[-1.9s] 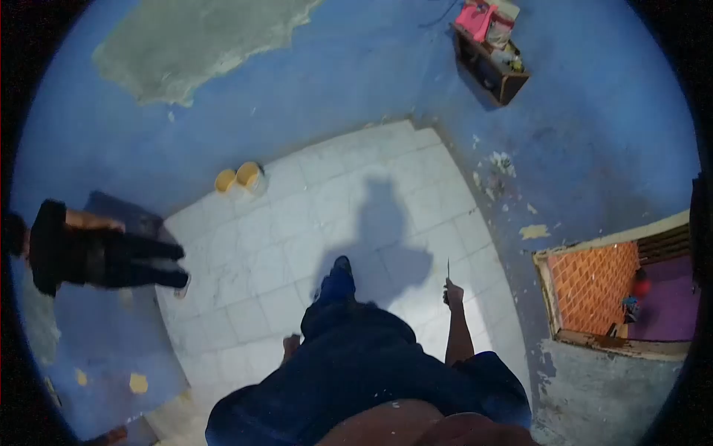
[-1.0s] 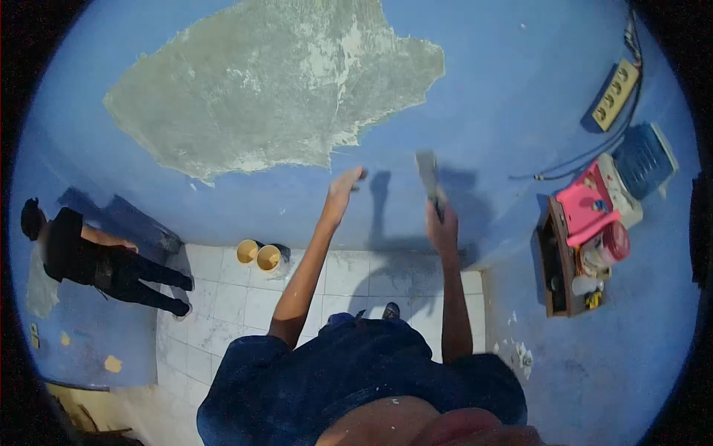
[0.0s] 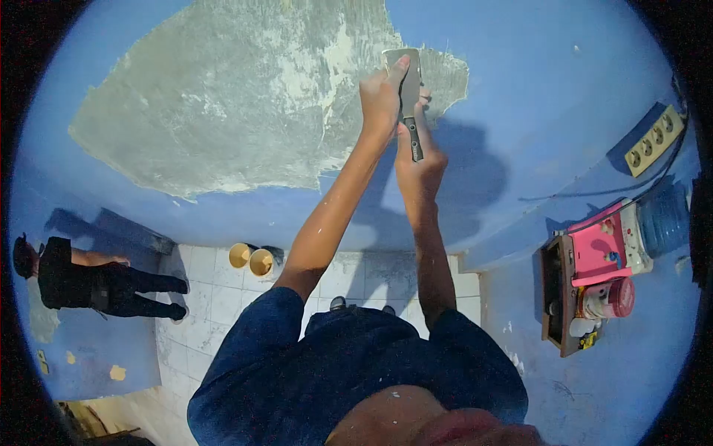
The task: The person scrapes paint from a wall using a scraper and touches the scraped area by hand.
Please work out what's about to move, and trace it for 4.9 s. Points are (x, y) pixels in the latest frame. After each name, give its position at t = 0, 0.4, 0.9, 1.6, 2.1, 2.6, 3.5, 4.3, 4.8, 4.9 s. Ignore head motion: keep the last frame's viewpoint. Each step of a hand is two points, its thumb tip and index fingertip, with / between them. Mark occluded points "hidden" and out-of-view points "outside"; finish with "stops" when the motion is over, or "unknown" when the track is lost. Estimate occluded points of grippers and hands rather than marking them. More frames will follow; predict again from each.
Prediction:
metal paint scraper with black handle: (410, 103) (406, 115) (406, 114) (401, 100) (383, 104) (389, 91) (386, 92) (388, 90) (394, 84) (392, 94)
left hand: (405, 62)/(414, 79) (401, 75)/(402, 88) (403, 68)/(405, 91) (401, 53)/(406, 77) (360, 48)/(409, 77) (359, 50)/(403, 70) (381, 39)/(422, 71) (390, 42)/(420, 78) stops
right hand: (403, 134)/(419, 109) (399, 137)/(412, 114) (401, 137)/(415, 117) (396, 126)/(413, 108) (382, 125)/(370, 141) (391, 120)/(387, 150) (392, 115)/(379, 138) (391, 112)/(385, 143) (395, 107)/(387, 134) (393, 121)/(384, 146)

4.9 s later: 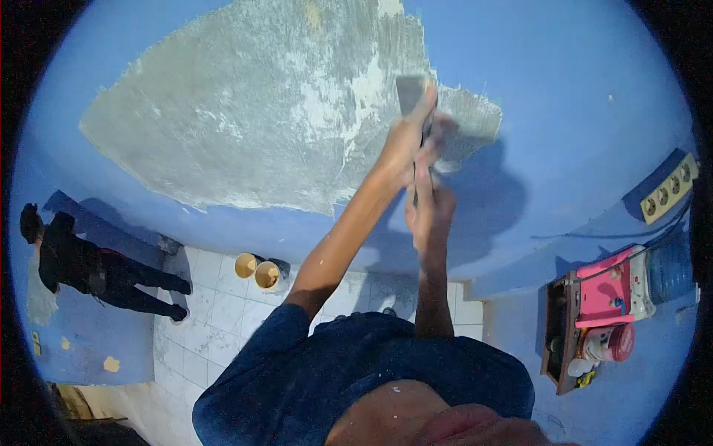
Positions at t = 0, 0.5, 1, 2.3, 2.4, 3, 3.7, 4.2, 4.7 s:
metal paint scraper with black handle: (422, 139) (424, 149) (427, 113) (423, 131) (423, 133) (419, 146) (423, 112) (423, 126) (420, 133)
left hand: (430, 83)/(451, 120) (429, 93)/(454, 132) (433, 61)/(459, 103) (432, 74)/(451, 114) (432, 78)/(450, 119) (426, 90)/(447, 127) (432, 56)/(454, 98) (433, 68)/(451, 106) (423, 70)/(446, 105)
right hand: (421, 169)/(408, 193) (429, 176)/(413, 203) (429, 145)/(414, 170) (429, 158)/(416, 192) (427, 162)/(415, 191) (424, 173)/(411, 201) (420, 158)/(411, 148) (430, 155)/(419, 192) (424, 155)/(405, 177)

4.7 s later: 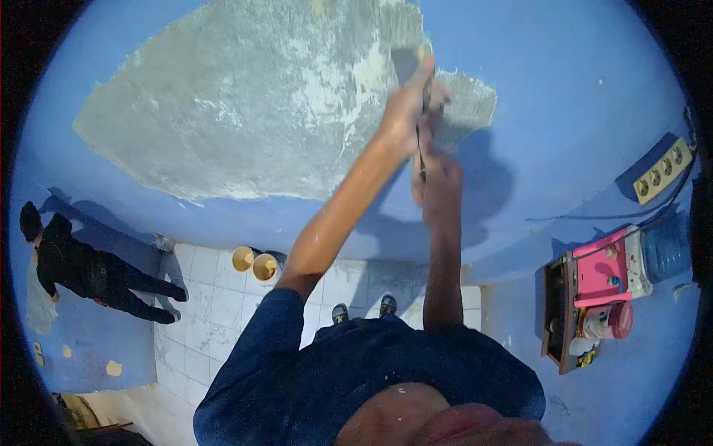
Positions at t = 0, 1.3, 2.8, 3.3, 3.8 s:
metal paint scraper with black handle: (421, 114) (425, 115) (389, 330) (384, 358) (379, 385)
left hand: (422, 55)/(445, 88) (432, 60)/(454, 92) (283, 336)/(287, 341) (299, 361)/(301, 364) (294, 377)/(293, 382)
right hand: (425, 134)/(407, 155) (430, 137)/(424, 172) (381, 328)/(382, 330) (400, 414)/(398, 413) (372, 394)/(376, 396)

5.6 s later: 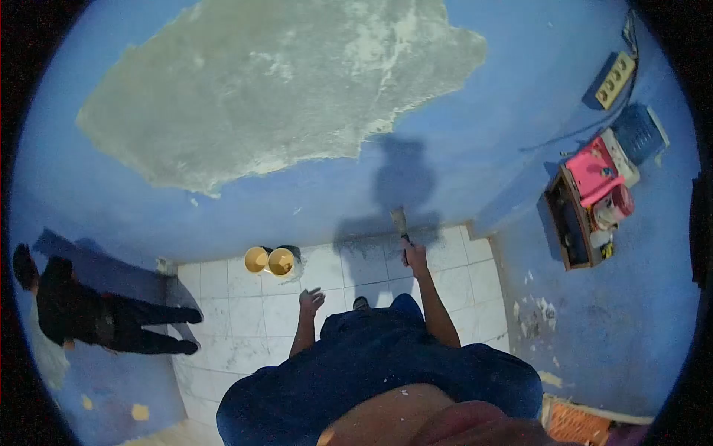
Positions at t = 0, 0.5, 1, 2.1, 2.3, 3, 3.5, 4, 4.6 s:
metal paint scraper with black handle: (402, 229) (425, 136) (457, 74) (453, 62) (453, 76) (455, 62) stops
left hand: (305, 287)/(319, 286) (399, 122)/(415, 133) (448, 48)/(465, 60) (449, 33)/(465, 53) (445, 42)/(462, 57) (444, 30)/(466, 49) (438, 45)/(456, 57) (454, 51)/(451, 60) (439, 44)/(457, 57)
right hand: (402, 239)/(403, 249) (432, 156)/(423, 163) (464, 95)/(457, 104) (451, 97)/(449, 98) (455, 94)/(452, 112) (462, 80)/(457, 97) (466, 82)/(462, 102) (469, 87)/(470, 112) (473, 84)/(469, 107)

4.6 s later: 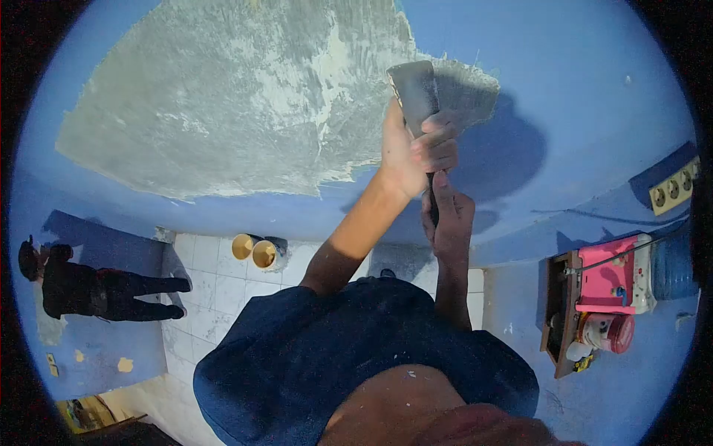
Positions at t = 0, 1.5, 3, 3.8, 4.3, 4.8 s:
metal paint scraper with black handle: (424, 134) (424, 143) (494, 185) (426, 350) (393, 411) (430, 333)
left hand: (399, 87)/(423, 123) (474, 137)/(444, 117) (298, 299)/(300, 298) (298, 328)/(300, 329) (348, 337)/(348, 336) (292, 351)/(293, 355)
right hand: (443, 175)/(426, 212) (434, 167)/(422, 201) (469, 201)/(465, 204) (429, 347)/(421, 354) (393, 409)/(388, 412) (427, 333)/(422, 337)

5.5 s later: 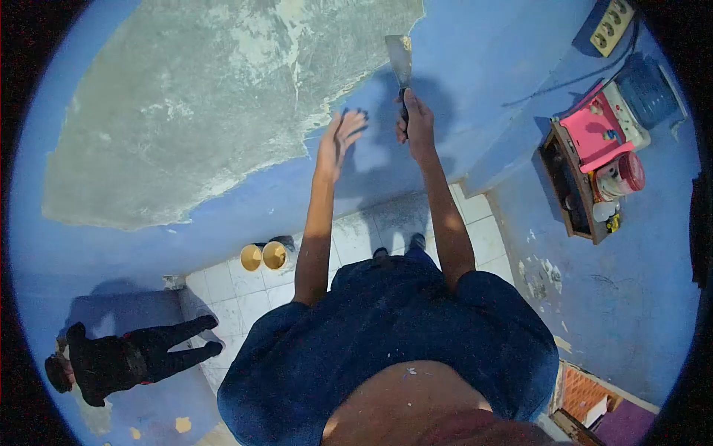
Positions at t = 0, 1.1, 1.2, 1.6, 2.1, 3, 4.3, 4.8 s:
metal paint scraper with black handle: (403, 80) (400, 74) (399, 73) (398, 70) (402, 65) (398, 76) stops
left hand: (337, 115)/(356, 114) (402, 44)/(415, 63) (401, 45)/(414, 65) (401, 43)/(413, 64) (408, 38)/(421, 59) (403, 47)/(415, 67) (405, 46)/(416, 66) (409, 36)/(417, 59)
right hand: (410, 93)/(397, 103) (404, 96)/(391, 113) (402, 97)/(387, 112) (398, 95)/(381, 103) (403, 90)/(389, 103) (401, 102)/(385, 121) (397, 107)/(383, 113) (380, 115)/(381, 103)

